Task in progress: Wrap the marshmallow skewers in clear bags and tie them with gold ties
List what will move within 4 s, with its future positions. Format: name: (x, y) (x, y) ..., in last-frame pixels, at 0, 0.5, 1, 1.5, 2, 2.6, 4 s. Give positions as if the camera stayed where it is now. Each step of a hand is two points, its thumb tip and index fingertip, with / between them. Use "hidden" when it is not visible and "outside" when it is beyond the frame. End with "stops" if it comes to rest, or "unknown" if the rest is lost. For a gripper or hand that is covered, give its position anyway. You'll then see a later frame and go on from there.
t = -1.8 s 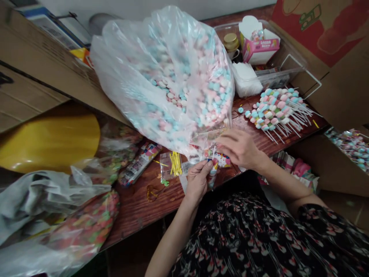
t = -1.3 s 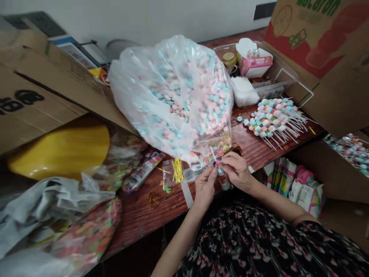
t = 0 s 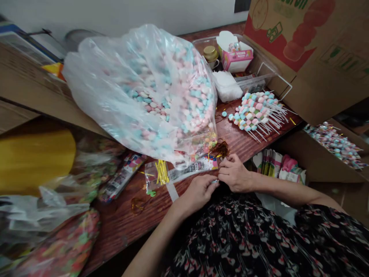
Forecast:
wrapped marshmallow skewer: (215, 184) (203, 183) (190, 183) (206, 172) (212, 164) (207, 160) (218, 182)
gold twist tie: hidden hidden hidden hidden (220, 157) (215, 156) (224, 171)
left hand: (221, 186)/(219, 191) (215, 180)/(217, 184) (192, 171)/(194, 173) (212, 160)/(212, 163) (216, 162)/(218, 168) (213, 165)/(212, 175) (227, 177)/(225, 182)
right hand: (221, 178)/(223, 179) (219, 173)/(221, 176) (208, 150)/(207, 153) (214, 157)/(214, 160) (227, 159)/(229, 163) (216, 163)/(209, 151) (229, 172)/(228, 173)

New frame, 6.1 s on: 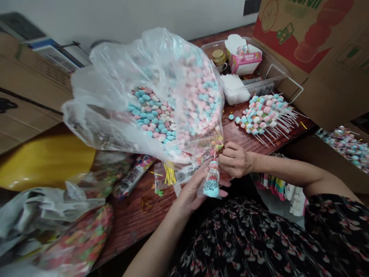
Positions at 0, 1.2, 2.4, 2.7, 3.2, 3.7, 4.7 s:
wrapped marshmallow skewer: (212, 178) (200, 170) hidden hidden hidden hidden hidden
left hand: (210, 169)/(216, 163) (205, 178)/(201, 164) unknown
right hand: (219, 169)/(223, 169) (203, 165)/(205, 170) (214, 189)/(213, 192) (232, 171)/(228, 172) (275, 125)/(273, 122) (274, 111)/(273, 114) (250, 113)/(248, 113)

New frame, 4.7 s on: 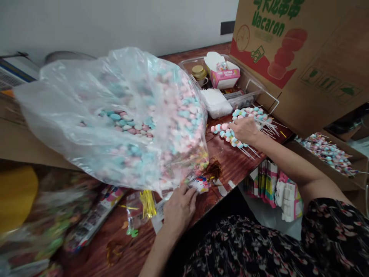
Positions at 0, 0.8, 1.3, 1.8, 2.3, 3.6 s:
pink and blue marshmallow skewer: (224, 127) (245, 162) (238, 160) (223, 156) (226, 155) (221, 153)
small blue marshmallow: (213, 129) (213, 134) (213, 139) (211, 145) stops
left hand: (196, 194)/(196, 193) (219, 129)/(219, 126) (213, 136)/(214, 132) (209, 141)/(208, 141) (215, 147)/(213, 141) (211, 143)/(215, 141)
right hand: (235, 128)/(232, 129) (259, 174)/(257, 172) (252, 172)/(250, 169) (239, 168)/(236, 166) (240, 166)/(236, 164) (234, 165)/(229, 165)

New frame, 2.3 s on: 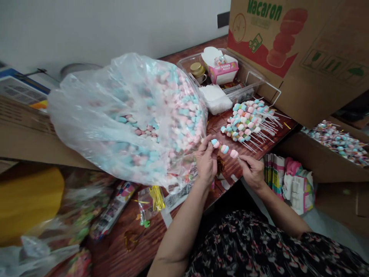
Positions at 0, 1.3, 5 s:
grey cloth: (29, 262) hidden outside
left hand: (213, 142)/(212, 137) (209, 139)/(214, 137) outside

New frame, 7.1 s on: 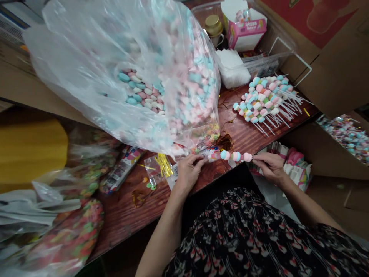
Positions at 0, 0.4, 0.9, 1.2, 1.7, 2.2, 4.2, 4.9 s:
pink and blue marshmallow skewer: (236, 156) (232, 157) (225, 158) (221, 158) (222, 158) (221, 157) hidden (207, 165)
clear printed wrapper bag: (205, 157) (205, 157) (208, 158) (209, 158) (213, 162) (212, 159) hidden (206, 166)
left hand: (205, 159)/(205, 160) (206, 160)/(206, 160) (209, 162)/(209, 164) (208, 164)/(212, 152) (224, 169)/(221, 161) (226, 164)/(219, 159) (242, 173)/(233, 166) (212, 148)/(216, 152)
right hand: (254, 161)/(251, 160) (252, 161)/(249, 159) (247, 160)/(241, 159) (246, 158)/(240, 159) (245, 152)/(239, 154) (242, 149)/(244, 153) (222, 163)/(226, 163) (215, 138)/(203, 140)

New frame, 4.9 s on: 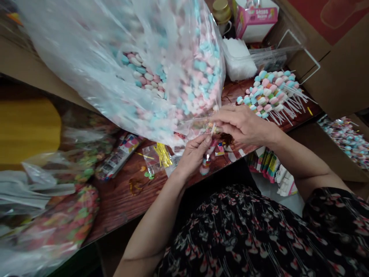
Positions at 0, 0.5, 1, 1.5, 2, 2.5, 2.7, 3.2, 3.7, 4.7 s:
pink and blue marshmallow skewer: (208, 156) (207, 160) (205, 153) (200, 159) (193, 170) (199, 163) (202, 160) (208, 151) (202, 163) (208, 156)
clear printed wrapper bag: (208, 156) (207, 160) (205, 153) (200, 159) (193, 170) (199, 163) (202, 160) (208, 151) (202, 163) (208, 156)
gold twist tie: hidden hidden hidden hidden hidden hidden hidden (225, 144) (231, 151) (216, 143)
left hand: (214, 138)/(217, 144) (211, 137)/(216, 144) (200, 139)/(206, 133) (199, 150)/(203, 148) (201, 152)/(198, 162) (213, 157)/(213, 161) (212, 146)/(209, 155) (217, 154)/(218, 155) (207, 155)/(205, 153) (213, 147)/(212, 147)
right hand: (218, 129)/(205, 130) (206, 130)/(206, 134) (206, 140)/(208, 143) (201, 144)/(202, 148) (206, 154)/(192, 155) (218, 152)/(221, 156) (214, 138)/(207, 139) (228, 142)/(226, 144) (233, 150)/(233, 150) (219, 146)/(218, 145)

